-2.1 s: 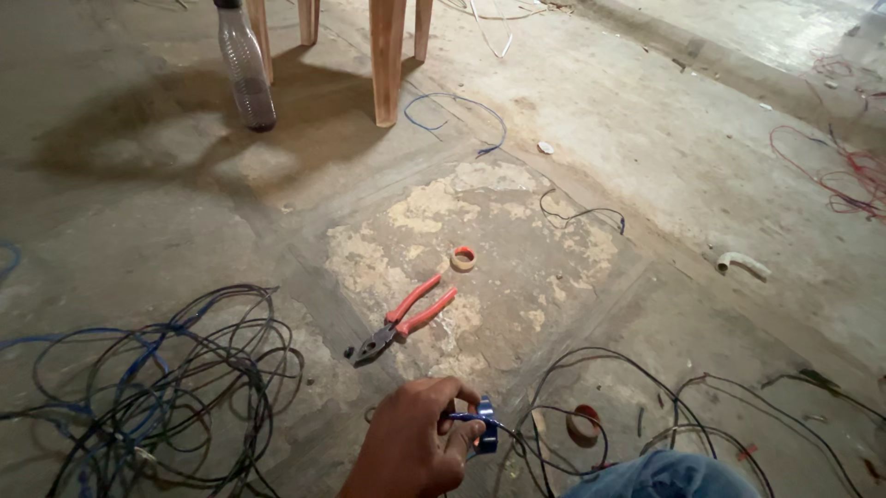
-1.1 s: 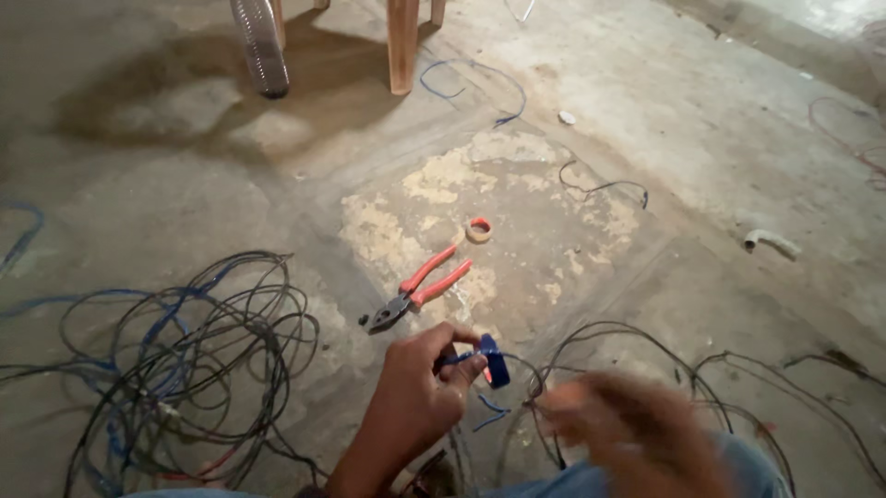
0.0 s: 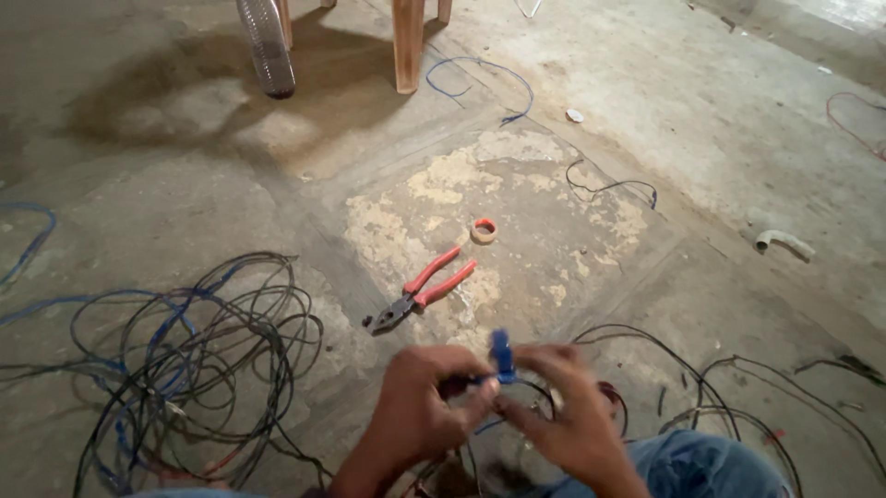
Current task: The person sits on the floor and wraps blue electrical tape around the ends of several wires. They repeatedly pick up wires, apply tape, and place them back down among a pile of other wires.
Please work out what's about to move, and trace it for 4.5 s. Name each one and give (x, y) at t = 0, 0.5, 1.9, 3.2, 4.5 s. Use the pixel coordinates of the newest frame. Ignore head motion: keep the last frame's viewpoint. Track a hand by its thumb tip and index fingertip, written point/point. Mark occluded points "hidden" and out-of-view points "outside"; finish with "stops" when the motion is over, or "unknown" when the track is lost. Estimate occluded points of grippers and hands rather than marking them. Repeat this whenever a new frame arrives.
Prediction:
blue electrical tape roll: (503, 356) (484, 384) (477, 425) (488, 441) (545, 362)
long black spliced wire: (480, 379) (464, 361) (464, 373) (177, 254) (486, 348)
left hand: (493, 389)/(487, 381) (473, 364)/(464, 363) (460, 347)/(452, 368) (158, 267)/(120, 282) (464, 361)/(451, 354)
right hand: (501, 407)/(510, 356) (487, 386)/(517, 385) (473, 398)/(470, 423) (476, 393)/(446, 406) (511, 356)/(514, 339)

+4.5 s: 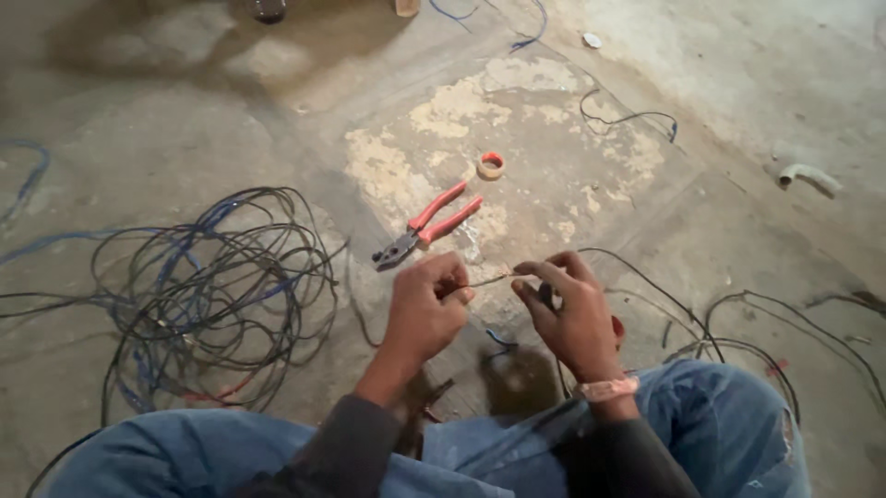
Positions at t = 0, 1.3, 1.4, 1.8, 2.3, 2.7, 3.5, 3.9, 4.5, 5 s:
blue electrical tape roll: (550, 295) (545, 321) (537, 328) (568, 320) (571, 323) (560, 322) (514, 340) (472, 306) (456, 316) (463, 288)
long black spliced wire: (490, 281) (482, 297) (480, 299) (489, 294) (502, 308) (491, 313) (459, 258) (462, 252) (464, 280) (475, 288)
left hand: (468, 294)/(455, 288) (450, 295)/(450, 299) (453, 294)/(446, 301) (465, 272)/(469, 299) (489, 308)/(491, 334) (466, 317)/(466, 316) (444, 290)/(441, 244) (458, 308)/(436, 233) (463, 331)/(431, 267) (450, 292)/(436, 275)
right hand: (515, 288)/(519, 272) (497, 307)/(504, 294) (497, 302)/(502, 296) (512, 302)/(521, 289) (514, 314)/(520, 300) (515, 317)/(520, 300) (485, 353)/(521, 330) (466, 335)/(477, 324) (461, 346)/(473, 339) (469, 312)/(451, 311)

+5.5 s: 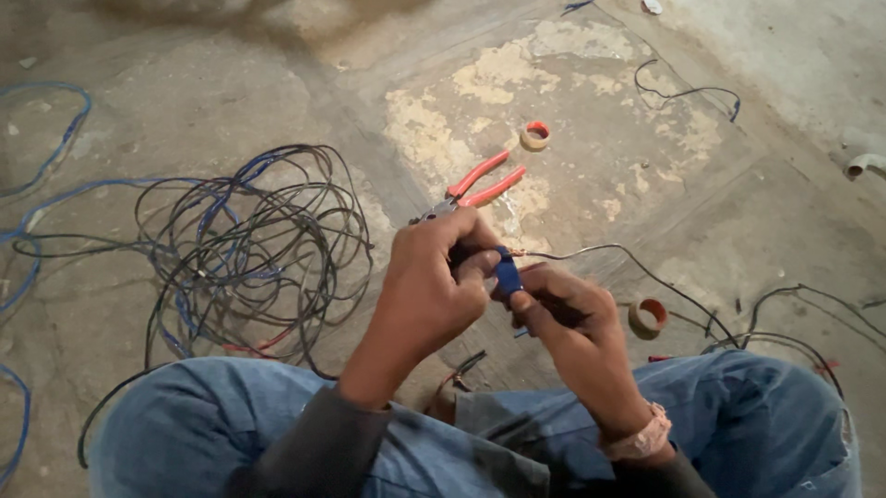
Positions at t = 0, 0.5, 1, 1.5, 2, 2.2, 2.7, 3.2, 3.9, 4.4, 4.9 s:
blue electrical tape roll: (508, 277) (552, 237) (539, 278) (536, 299) (529, 290) (545, 278) (520, 297) (528, 295) (529, 309) (553, 255) (527, 258)
long black spliced wire: (518, 253) (542, 280) (540, 251) (503, 264) (523, 258) (536, 245) (524, 276) (526, 258) (519, 269) (545, 285) (542, 269)
left hand: (487, 257)/(489, 250) (488, 297)/(507, 268) (515, 259)/(506, 256) (470, 256)/(462, 248) (499, 261)/(489, 255) (513, 255)/(505, 250) (498, 281)/(499, 272) (500, 259)/(486, 260) (503, 268)/(496, 259) (507, 303)/(507, 296) (517, 265)/(507, 267)
right hand: (518, 301)/(507, 289) (554, 308)/(559, 237) (544, 274)/(581, 281) (556, 304)/(538, 276) (533, 306)/(551, 273) (556, 286)/(573, 278) (517, 335)/(518, 286) (537, 287)/(561, 274) (537, 297)/(548, 283) (540, 308)/(544, 262) (535, 286)/(575, 270)

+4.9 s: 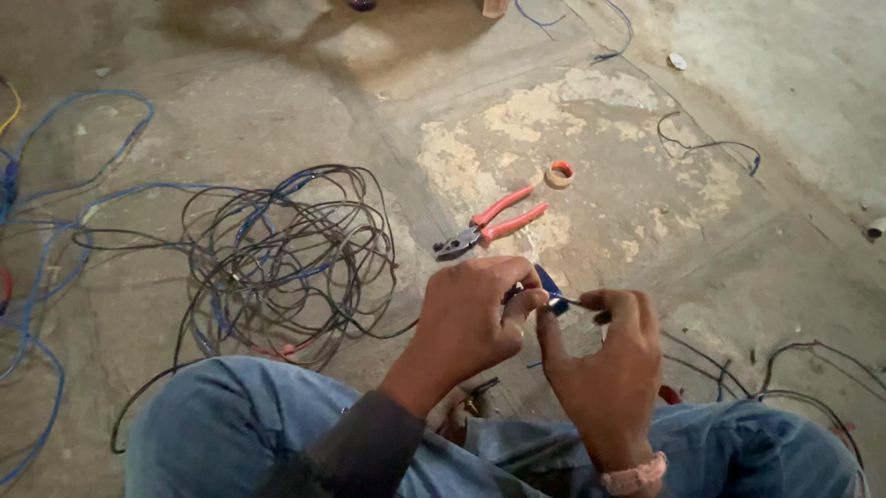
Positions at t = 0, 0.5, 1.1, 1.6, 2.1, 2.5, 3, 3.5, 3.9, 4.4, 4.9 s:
blue electrical tape roll: (547, 289) (531, 318) (558, 334) (581, 321) (524, 282) (537, 358) (546, 280) (564, 360) (560, 269) (545, 346) (566, 299)
long black spliced wire: (561, 300) (533, 294) (549, 305) (544, 330) (552, 320) (557, 320) (568, 316) (556, 317) (580, 306) (551, 322) (561, 320)
left hand: (538, 294)/(529, 296) (514, 297)/(502, 295) (537, 303)/(531, 306) (570, 365)/(561, 331) (546, 280)/(525, 307) (548, 306)/(553, 316) (578, 289)/(573, 289) (554, 297)/(543, 302) (565, 282)/(561, 273) (569, 303)/(544, 299) (582, 344)/(551, 312)
right hand: (553, 317)/(593, 304) (532, 316)/(539, 312) (575, 314)/(555, 328) (597, 337)/(573, 307) (575, 325)/(568, 331) (579, 330)/(572, 306) (583, 333)/(582, 307) (580, 323)/(577, 309) (586, 319)/(586, 312) (562, 333)/(567, 325) (585, 333)/(572, 311)

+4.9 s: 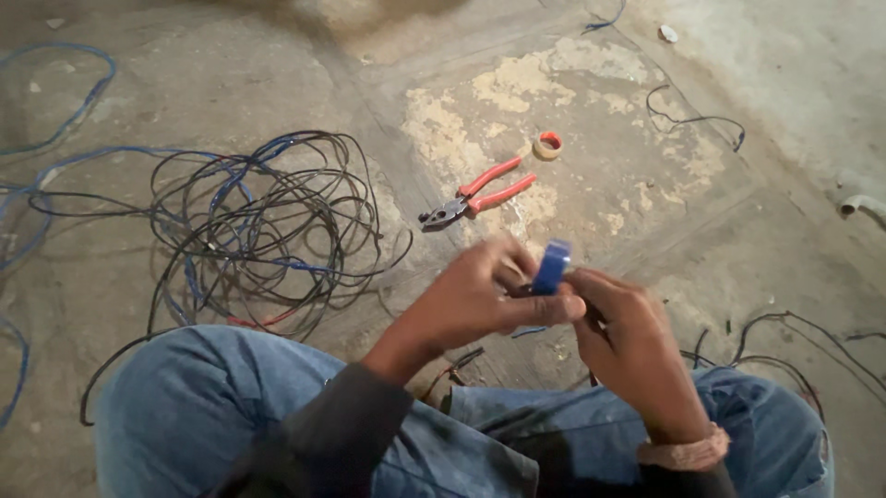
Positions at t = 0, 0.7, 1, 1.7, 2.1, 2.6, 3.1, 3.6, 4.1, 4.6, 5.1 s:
blue electrical tape roll: (552, 267) (528, 329) (546, 251) (547, 323) (565, 236) (571, 332) (542, 250) (576, 308) (549, 282) (533, 293) (518, 294)
long black spliced wire: (547, 289) (545, 293) (557, 287) (555, 285) (589, 281) (568, 296) (563, 283) (550, 291) (557, 259) (547, 283) (528, 261)
left hand: (568, 311)/(536, 282) (539, 274)/(542, 285) (535, 249)/(540, 276) (552, 262)/(551, 278) (582, 252)/(576, 270) (550, 280)/(546, 287) (550, 239)/(537, 291) (542, 256)/(534, 317) (526, 261)/(523, 258) (519, 271)/(511, 265) (499, 255)/(494, 252)
right hand: (570, 302)/(558, 280) (572, 293)/(566, 286) (576, 292)/(571, 287) (579, 284)/(581, 288) (600, 287)/(594, 284) (590, 295)/(591, 305) (581, 289)/(581, 294) (592, 279)/(588, 268) (562, 274)/(547, 284) (527, 323)/(536, 280) (525, 292)/(521, 291)

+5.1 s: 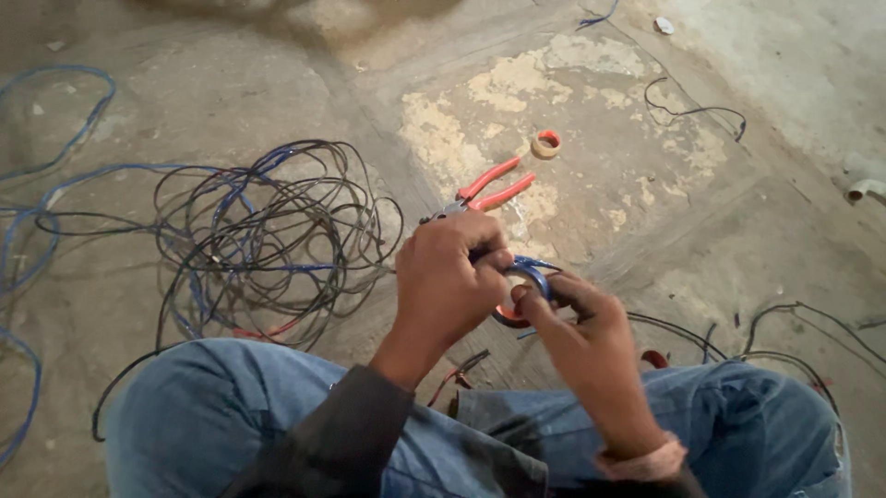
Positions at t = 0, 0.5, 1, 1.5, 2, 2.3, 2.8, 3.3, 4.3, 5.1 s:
blue electrical tape roll: (521, 295) (535, 301) (526, 275) (532, 294) (530, 284) (596, 259) (544, 291) (542, 244) (526, 305) (531, 335)
long black spliced wire: (529, 261) (549, 289) (531, 250) (536, 272) (538, 261) (541, 272) (545, 257) (536, 279) (530, 290) (547, 289)
left hand: (500, 257)/(494, 254) (507, 280)/(507, 269) (503, 250)/(494, 253) (523, 296)/(499, 275) (512, 260)/(507, 258) (503, 269)/(511, 271) (522, 260)/(510, 255) (497, 286)/(514, 275) (512, 285)/(507, 280) (525, 261)/(486, 288)
right hand: (527, 292)/(523, 292) (512, 327)/(535, 299) (530, 294)/(540, 276) (516, 319)/(524, 286) (531, 293)/(534, 280) (596, 304)/(583, 259) (566, 288)/(594, 271) (560, 309)/(544, 258) (525, 313)/(522, 296) (533, 300)/(511, 312)

